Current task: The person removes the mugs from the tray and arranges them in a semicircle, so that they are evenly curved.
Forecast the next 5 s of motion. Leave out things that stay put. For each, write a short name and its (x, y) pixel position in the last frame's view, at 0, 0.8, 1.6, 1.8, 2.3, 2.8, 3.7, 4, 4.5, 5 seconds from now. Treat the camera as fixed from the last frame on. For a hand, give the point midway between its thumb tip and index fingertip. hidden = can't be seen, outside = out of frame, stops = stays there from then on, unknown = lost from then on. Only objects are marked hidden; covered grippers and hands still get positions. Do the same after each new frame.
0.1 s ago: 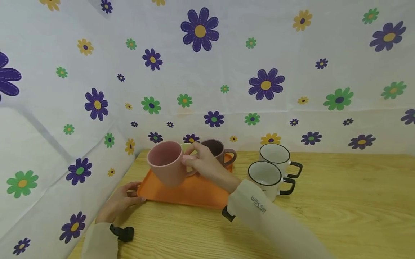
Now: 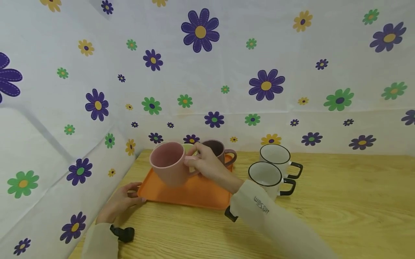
pink mug: (169, 163) (189, 154) (203, 149) (207, 147) (217, 144) (231, 140) (252, 136) (259, 136) (274, 134) (286, 133)
right hand: (188, 157) (207, 149) (221, 143) (226, 141) (236, 139) (248, 136) (269, 131) (276, 132) (291, 132) (302, 131)

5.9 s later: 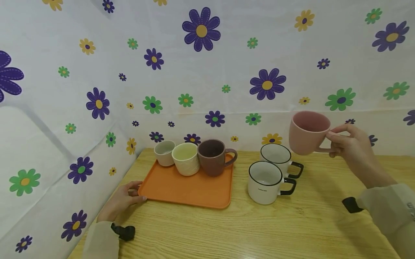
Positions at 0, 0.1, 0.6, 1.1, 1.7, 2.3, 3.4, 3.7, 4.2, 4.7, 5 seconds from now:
pink mug: (308, 132) (310, 132) (307, 140) (305, 147) (302, 154) (300, 151) stops
right hand: (326, 133) (327, 134) (320, 144) unknown

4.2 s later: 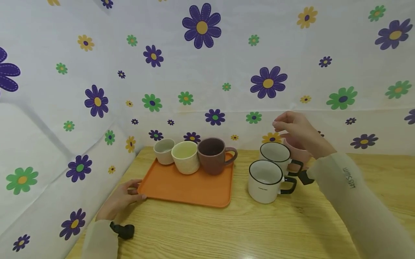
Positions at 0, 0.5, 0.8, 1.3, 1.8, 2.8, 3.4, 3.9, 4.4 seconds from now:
dark brown mug: (212, 155) (212, 155) (212, 155) (212, 155) (212, 155) (212, 156) (212, 156) (212, 145) (218, 136)
right hand: (273, 123) (252, 129) (244, 133) (234, 137) (226, 141) (226, 150) (228, 152) (225, 138) (232, 130)

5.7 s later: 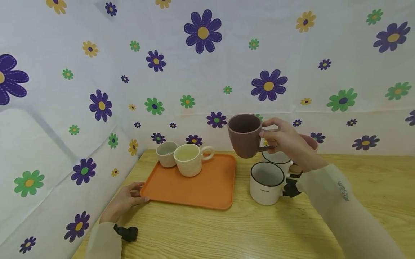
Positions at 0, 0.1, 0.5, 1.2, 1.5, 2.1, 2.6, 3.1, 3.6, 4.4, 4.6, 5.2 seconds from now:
dark brown mug: (245, 135) (249, 135) (255, 134) (274, 134) (283, 133) (292, 141) (309, 136) (327, 134) (341, 130) (342, 139) (340, 142) (337, 152)
right hand: (259, 130) (263, 129) (273, 131) (292, 134) (301, 135) (312, 143) (328, 140) (345, 138) (357, 136) (359, 143) (354, 145) unknown

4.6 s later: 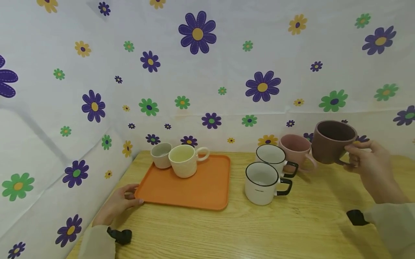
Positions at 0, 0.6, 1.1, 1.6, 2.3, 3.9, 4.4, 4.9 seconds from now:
dark brown mug: (332, 142) (328, 151) (326, 157) (327, 158) (326, 155) (326, 151) stops

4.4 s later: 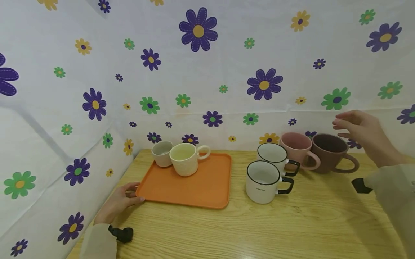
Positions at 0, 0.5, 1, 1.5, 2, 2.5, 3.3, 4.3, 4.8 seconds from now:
right hand: (329, 120) (295, 111) (265, 116) (243, 121) (227, 127) (215, 132) (207, 140) (203, 143) (199, 155)

